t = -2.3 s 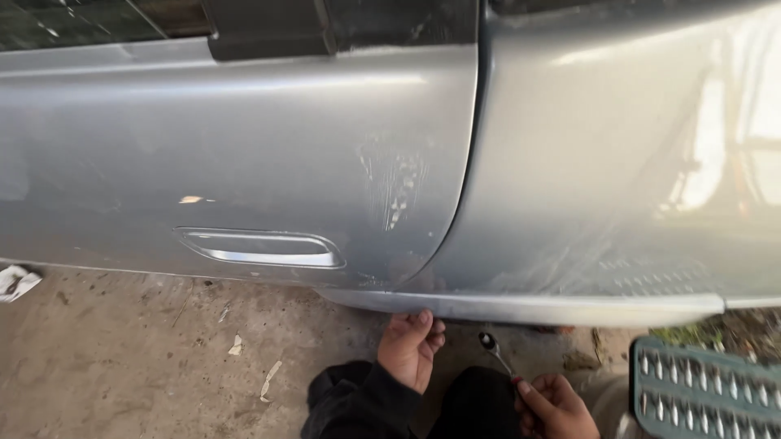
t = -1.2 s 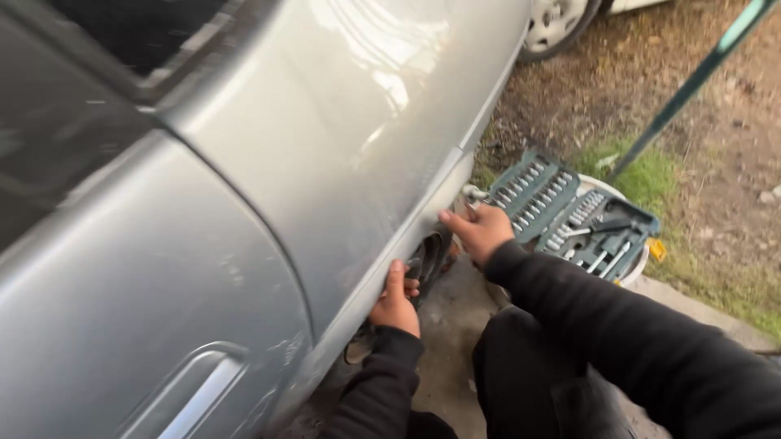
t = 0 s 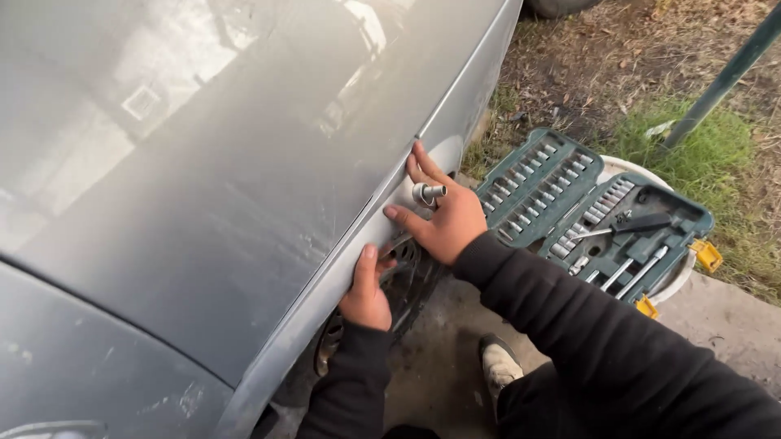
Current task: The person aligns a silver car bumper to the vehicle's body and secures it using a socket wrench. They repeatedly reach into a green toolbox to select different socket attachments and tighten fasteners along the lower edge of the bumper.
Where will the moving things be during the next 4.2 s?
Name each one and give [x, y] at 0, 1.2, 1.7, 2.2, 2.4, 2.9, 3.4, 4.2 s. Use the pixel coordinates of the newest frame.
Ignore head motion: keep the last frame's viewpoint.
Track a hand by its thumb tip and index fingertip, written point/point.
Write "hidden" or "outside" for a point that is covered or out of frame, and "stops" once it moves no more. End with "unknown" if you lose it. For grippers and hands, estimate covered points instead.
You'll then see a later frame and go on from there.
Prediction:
ratchet wrench with red and green handle: [431, 198] [435, 194] [446, 199] [442, 196] [445, 196] [445, 197] [444, 197] [431, 217]
silver wheel arch bumper trim: [342, 271] [332, 298] [346, 288] [344, 288] [348, 288] [344, 288] [340, 291] [349, 274]
left hand: [369, 241]/[374, 244] [363, 288]/[366, 272] [346, 280]/[366, 258] [356, 265]/[376, 242] [353, 263]/[379, 240] [336, 283]/[355, 261] [372, 277]/[370, 265] [374, 264]/[366, 252]
right hand: [385, 220]/[405, 160] [385, 221]/[425, 154] [387, 226]/[427, 154] [383, 223]/[420, 157] [385, 223]/[421, 156] [384, 222]/[421, 157] [387, 223]/[422, 156] [403, 222]/[421, 165]

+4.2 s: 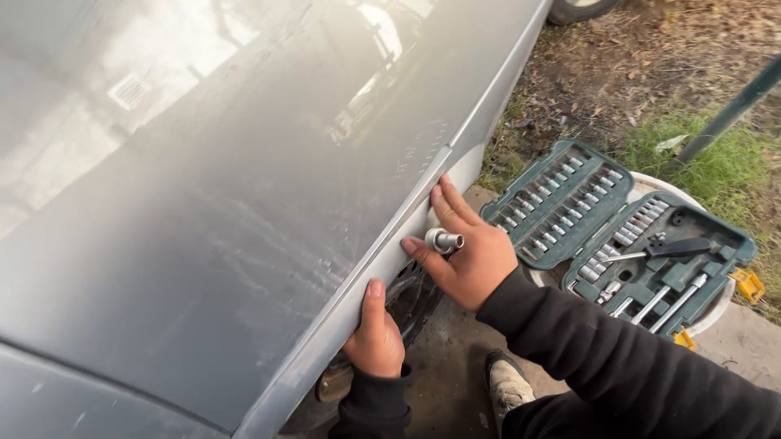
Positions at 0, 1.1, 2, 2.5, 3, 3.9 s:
left hand: [377, 291]/[369, 277] [416, 256]/[416, 240] [398, 273]/[403, 265] [428, 246]/[438, 242] [427, 246]/[442, 248] [422, 242]/[419, 230]
right hand: [411, 249]/[433, 186] [411, 245]/[431, 183] [413, 246]/[433, 185] [414, 244]/[432, 186] [420, 243]/[430, 188] [428, 243]/[428, 198]

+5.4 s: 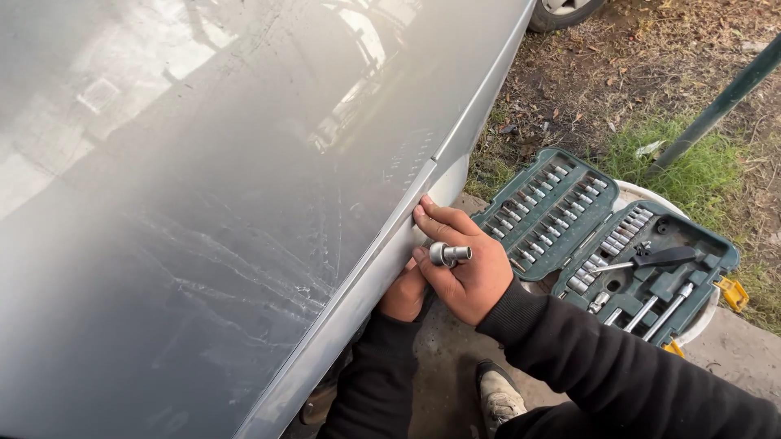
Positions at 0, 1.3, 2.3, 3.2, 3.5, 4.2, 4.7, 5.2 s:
left hand: [399, 282]/[407, 273] [426, 259]/[435, 251] [422, 253]/[430, 251] [419, 256]/[431, 245] [421, 257]/[425, 236] [418, 253]/[423, 233] [422, 242]/[437, 234] [425, 239]/[437, 229]

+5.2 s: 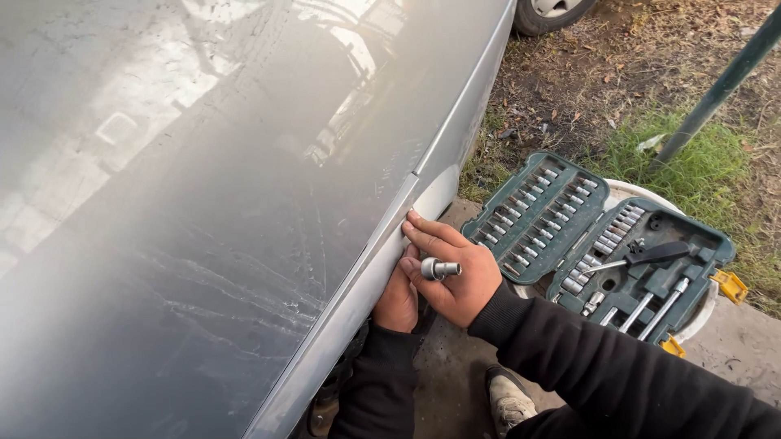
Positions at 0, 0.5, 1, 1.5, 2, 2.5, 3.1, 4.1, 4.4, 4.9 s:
ratchet wrench with red and green handle: [437, 270] [437, 267] [570, 223] [624, 239] stops
silver wheel arch bumper trim: [342, 322] [344, 327] [359, 298] [370, 283] [371, 291] [361, 289] [357, 300] [366, 300] [364, 300] [371, 305]
left hand: [419, 244]/[431, 233] [413, 253]/[423, 241] [423, 249]/[414, 223] [426, 246]/[418, 220] [440, 249]/[425, 219] [426, 247]/[422, 231] [426, 249]/[414, 236] [437, 243]/[432, 231] [437, 243]/[430, 232] [445, 247]/[442, 240]
right hand: [403, 265]/[400, 224] [405, 257]/[399, 238] [559, 239]/[578, 242] [506, 218]/[521, 223] [419, 186]/[431, 216] [430, 169]/[430, 208] [417, 200]/[432, 226] [420, 202]/[419, 224] [417, 200]/[417, 221] [416, 185]/[413, 217]

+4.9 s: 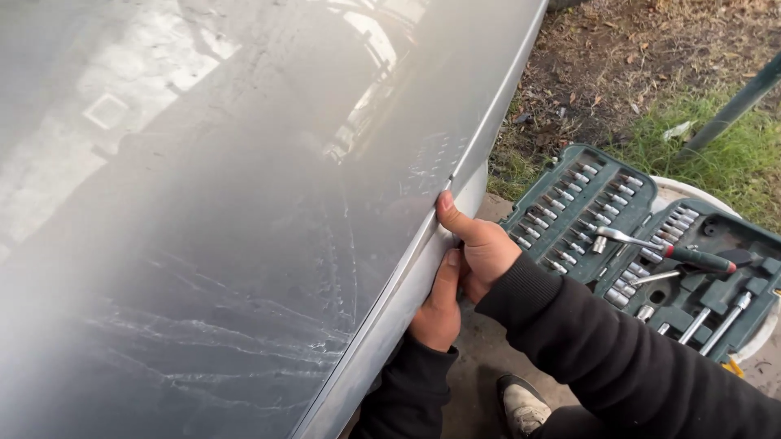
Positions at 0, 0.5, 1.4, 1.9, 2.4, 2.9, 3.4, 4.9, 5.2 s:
silver wheel arch bumper trim: [384, 323] [380, 326] [371, 319] [370, 316] [368, 318] [372, 333] [366, 334] stops
left hand: [463, 258]/[460, 250] [455, 256]/[454, 255] [449, 252]/[436, 238] [453, 253]/[442, 241] [443, 253]/[438, 241] [450, 265]/[443, 241] [444, 276]/[445, 262] [420, 282]/[409, 259] [429, 287]/[415, 262]
right hand: [430, 191]/[426, 223] [431, 192]/[426, 225] [427, 210]/[426, 226] [428, 220]/[429, 233] [423, 217]/[429, 233] [432, 218]/[441, 236] [446, 246]/[447, 228] [432, 248]/[443, 257] [444, 231]/[448, 253]

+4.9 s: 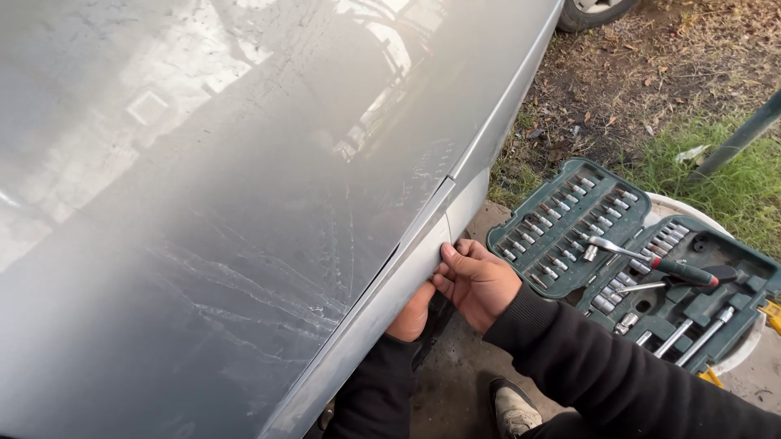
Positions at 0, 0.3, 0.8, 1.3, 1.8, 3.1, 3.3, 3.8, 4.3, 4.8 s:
left hand: [435, 276]/[427, 253] [443, 280]/[432, 256] [422, 290]/[420, 267] [418, 276]/[421, 263] [416, 278]/[419, 262] [419, 274]/[427, 263] [421, 276]/[424, 263] [417, 282]/[419, 267] [423, 280]/[425, 265] [417, 287]/[428, 270]
right hand: [450, 243]/[460, 253] [462, 227]/[464, 248] [461, 231]/[452, 245] [452, 228]/[460, 242] [453, 227]/[454, 244] [454, 227]/[449, 240] stops

